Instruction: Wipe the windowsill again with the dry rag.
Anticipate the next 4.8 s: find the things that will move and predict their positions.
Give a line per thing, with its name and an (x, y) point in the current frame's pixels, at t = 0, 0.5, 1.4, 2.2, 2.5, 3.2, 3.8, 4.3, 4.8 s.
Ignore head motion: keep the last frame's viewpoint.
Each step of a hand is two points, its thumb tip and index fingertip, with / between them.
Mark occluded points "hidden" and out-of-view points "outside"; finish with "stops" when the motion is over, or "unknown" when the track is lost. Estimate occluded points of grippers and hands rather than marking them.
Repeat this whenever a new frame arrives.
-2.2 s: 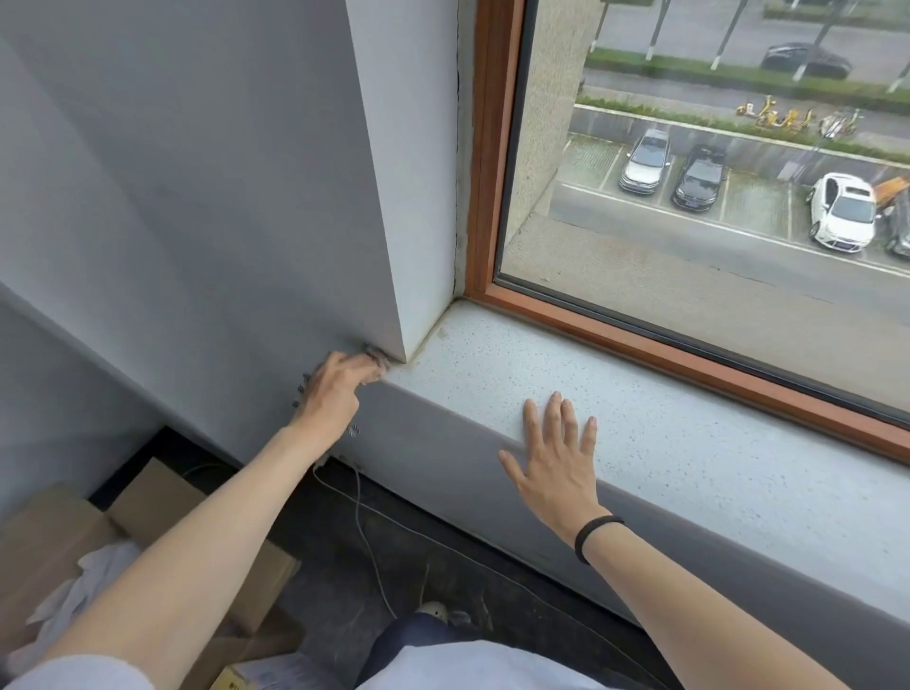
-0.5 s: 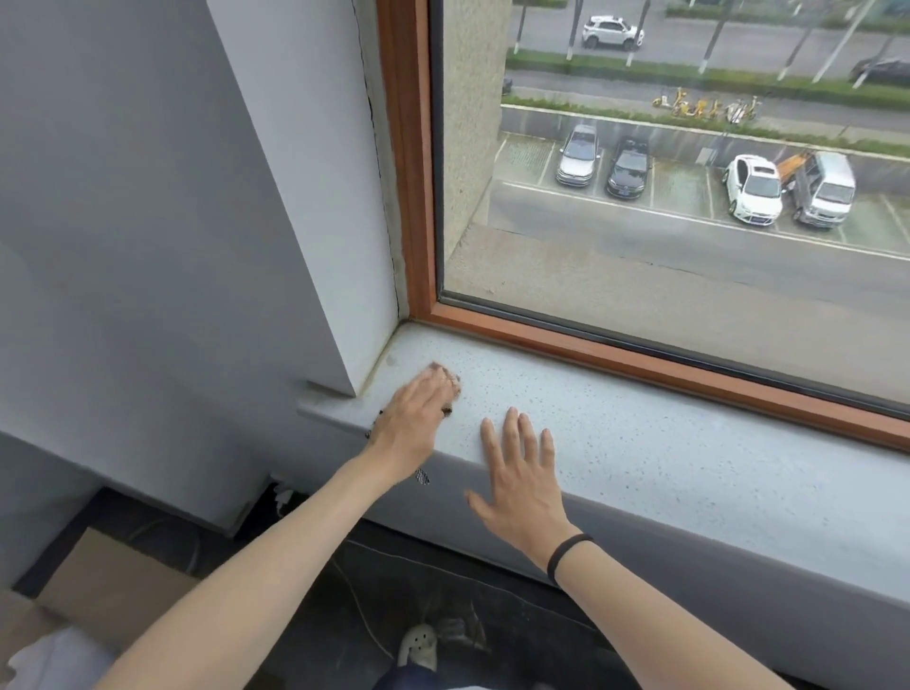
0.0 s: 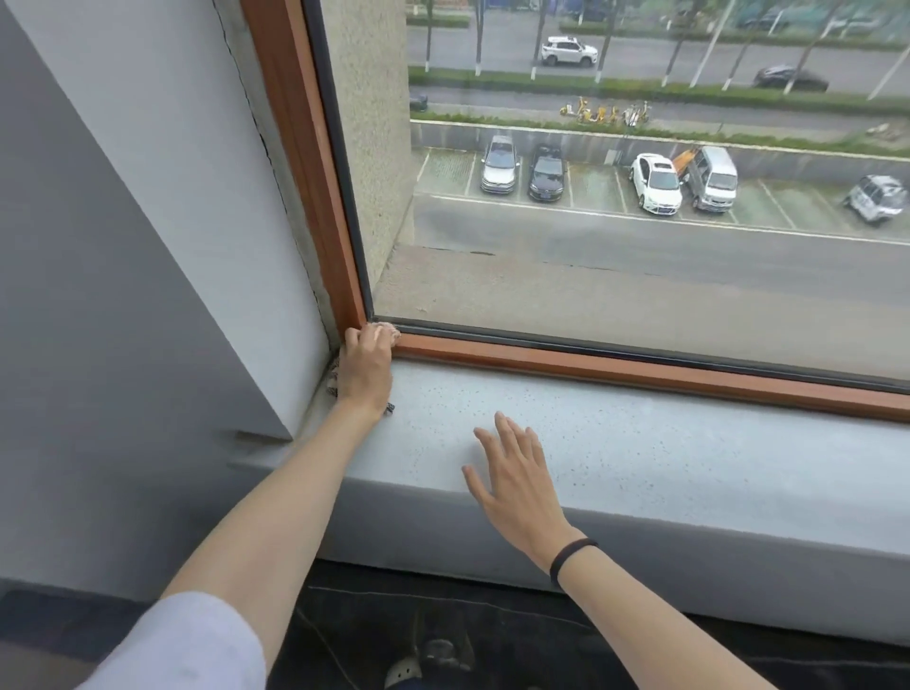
pinkish rag with dark checked trim: (373, 341) (378, 343) (487, 385) (371, 378) (356, 378) (538, 377) (785, 406) (767, 423) outside
left hand: (369, 351)/(388, 337) (364, 361)/(385, 341) (516, 405)/(535, 395) (406, 383)/(406, 375) (357, 377)/(353, 361) (545, 379)/(528, 373) (799, 410)/(786, 398) (776, 421)/(781, 420) outside
right hand: (467, 463)/(476, 431) (515, 446)/(525, 418) (528, 473)/(539, 431) (531, 473)/(542, 430) (532, 471)/(543, 427) (642, 475)/(645, 439) (835, 529)/(835, 505) (875, 535)/(864, 532) outside

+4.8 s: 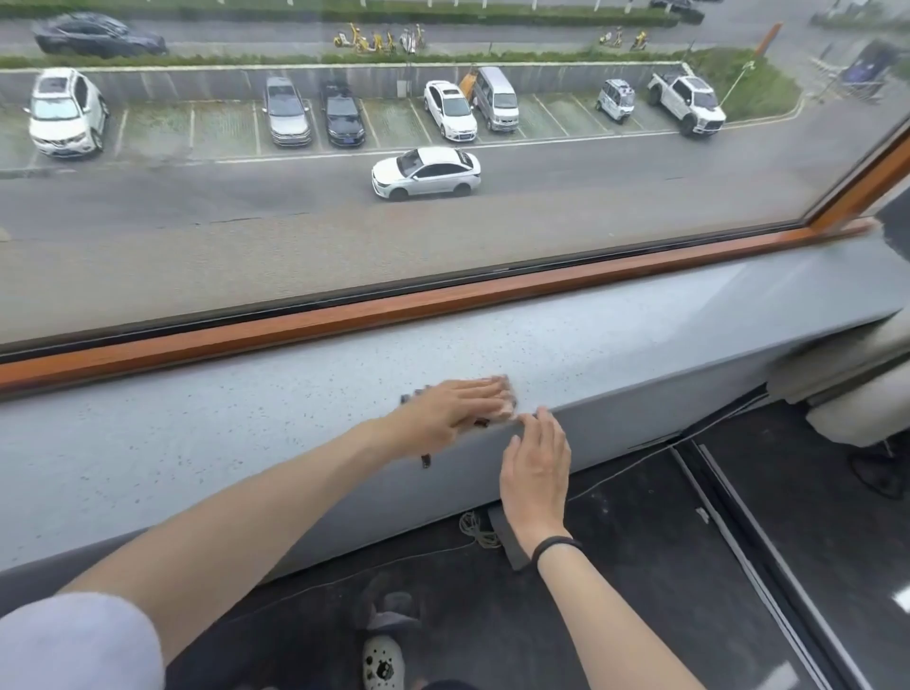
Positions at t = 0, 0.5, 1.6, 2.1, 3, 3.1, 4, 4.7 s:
pinkish rag with dark checked trim: (486, 400) (420, 409) outside outside outside outside outside (247, 465)
left hand: (477, 411)/(504, 391) (400, 428)/(437, 392) outside outside outside outside outside (224, 467)/(193, 479)
right hand: (518, 444)/(522, 422) (503, 476)/(513, 421) (216, 547)/(166, 477) (223, 552)/(184, 477) (197, 560)/(154, 475) (167, 564)/(102, 488) (178, 556)/(108, 496) (381, 487)/(339, 428)

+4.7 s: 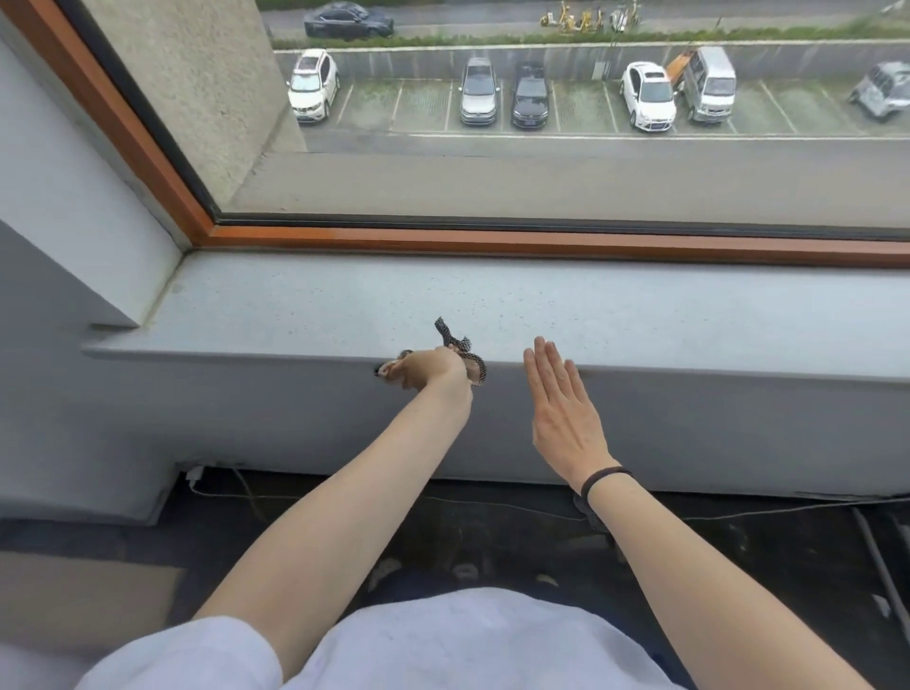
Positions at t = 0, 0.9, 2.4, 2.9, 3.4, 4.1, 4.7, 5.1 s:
pinkish rag with dark checked trim: (451, 361) (598, 374) outside outside outside outside outside outside
left hand: (437, 355)/(409, 360) (560, 378)/(569, 369) outside outside outside outside outside outside
right hand: (556, 414)/(536, 349) (694, 441)/(676, 373) outside outside outside outside outside outside

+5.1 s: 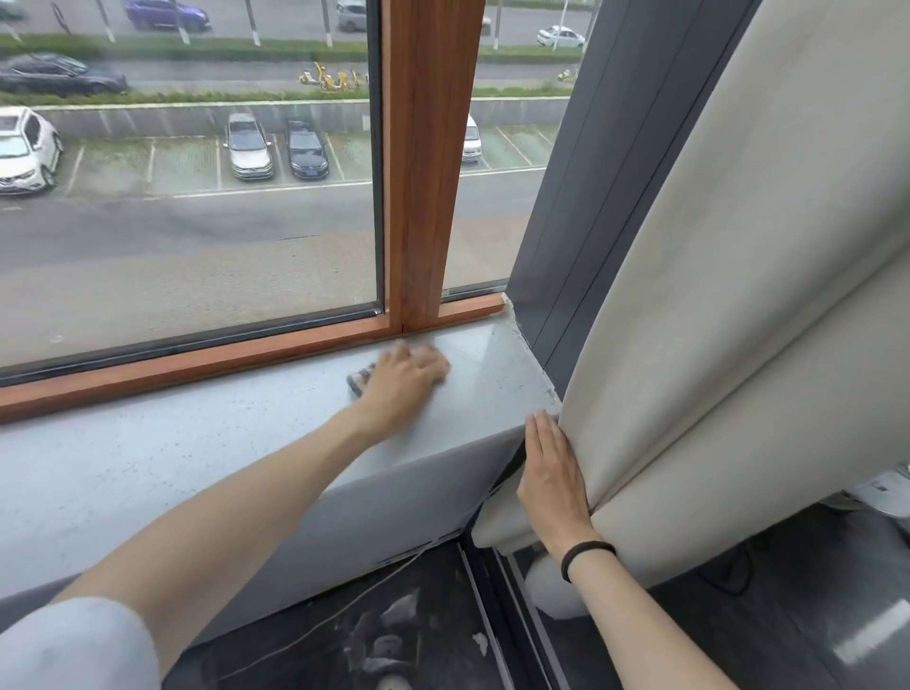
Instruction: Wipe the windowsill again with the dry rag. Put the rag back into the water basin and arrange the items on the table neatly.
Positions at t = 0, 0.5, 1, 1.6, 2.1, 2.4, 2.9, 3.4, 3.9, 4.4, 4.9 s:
pinkish rag with dark checked trim: (409, 367) (427, 356) (483, 359) (350, 390) (355, 454) outside outside outside outside outside outside
beige curtain: (739, 306) (735, 298) (745, 310) (635, 391) (564, 417) (357, 655) (357, 655) (357, 655) (357, 655) (357, 655) hidden
left hand: (432, 370)/(452, 365) (440, 356)/(453, 349) (478, 369)/(500, 367) (367, 398)/(387, 370) (351, 484)/(387, 444) outside/(3, 470) outside/(20, 546) outside outside outside outside
right hand: (546, 482)/(536, 426) (546, 457)/(527, 407) (555, 453)/(530, 409) (500, 466)/(510, 413) (451, 490)/(456, 424) (363, 530)/(360, 454) (192, 584)/(167, 499) (28, 615)/(17, 521) outside outside outside

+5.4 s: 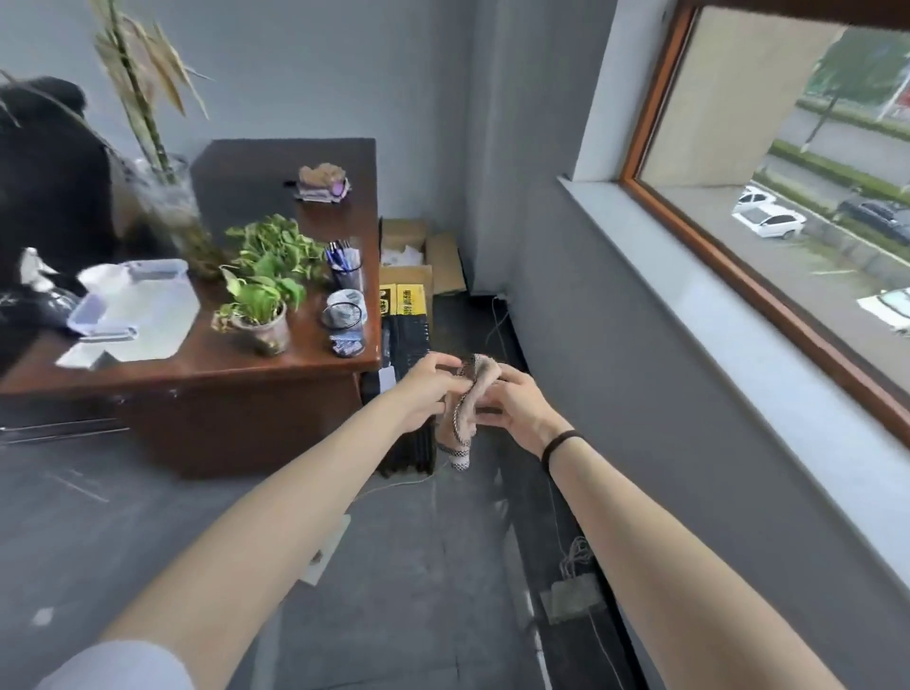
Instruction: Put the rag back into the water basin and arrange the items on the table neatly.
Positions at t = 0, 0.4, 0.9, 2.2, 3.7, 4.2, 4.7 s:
pinkish rag with dark checked trim: (465, 408) (303, 401) (215, 358) (163, 319) (46, 314) (70, 307) (155, 304)
left hand: (472, 387)/(462, 366) (294, 382)/(305, 361) (207, 315)/(222, 319) (151, 296)/(162, 301) (26, 305)/(15, 303) (69, 290)/(80, 281) (158, 289)/(165, 276)
right hand: (481, 397)/(470, 378) (309, 382)/(303, 368) (219, 317)/(222, 325) (147, 273)/(182, 313) (59, 309)/(74, 310) (69, 290)/(90, 306) (153, 289)/(153, 304)

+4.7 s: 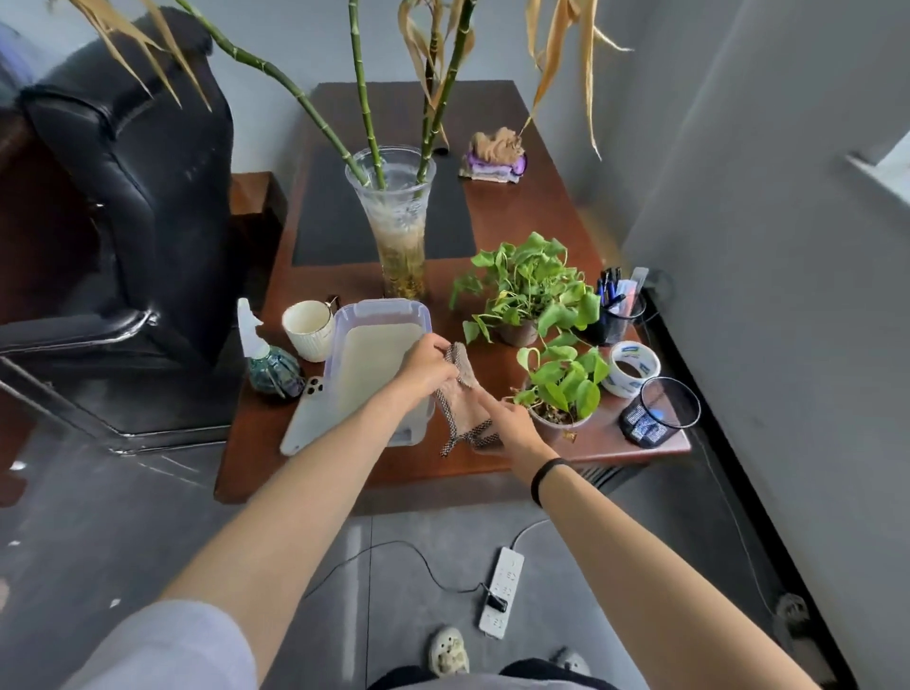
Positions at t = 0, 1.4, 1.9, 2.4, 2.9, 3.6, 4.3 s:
pinkish rag with dark checked trim: (464, 404) (383, 440) (387, 447) (388, 451) (381, 455) (382, 452) (403, 449)
left hand: (456, 375)/(452, 350) (346, 440)/(345, 425) (349, 470)/(363, 455) (354, 462)/(379, 447) (360, 450)/(386, 437) (359, 442)/(363, 440) (387, 423)/(394, 413)
right hand: (472, 389)/(473, 411) (409, 438)/(414, 426) (424, 445)/(417, 435) (399, 443)/(416, 435) (395, 431)/(413, 434) (392, 436)/(407, 437) (421, 432)/(430, 435)

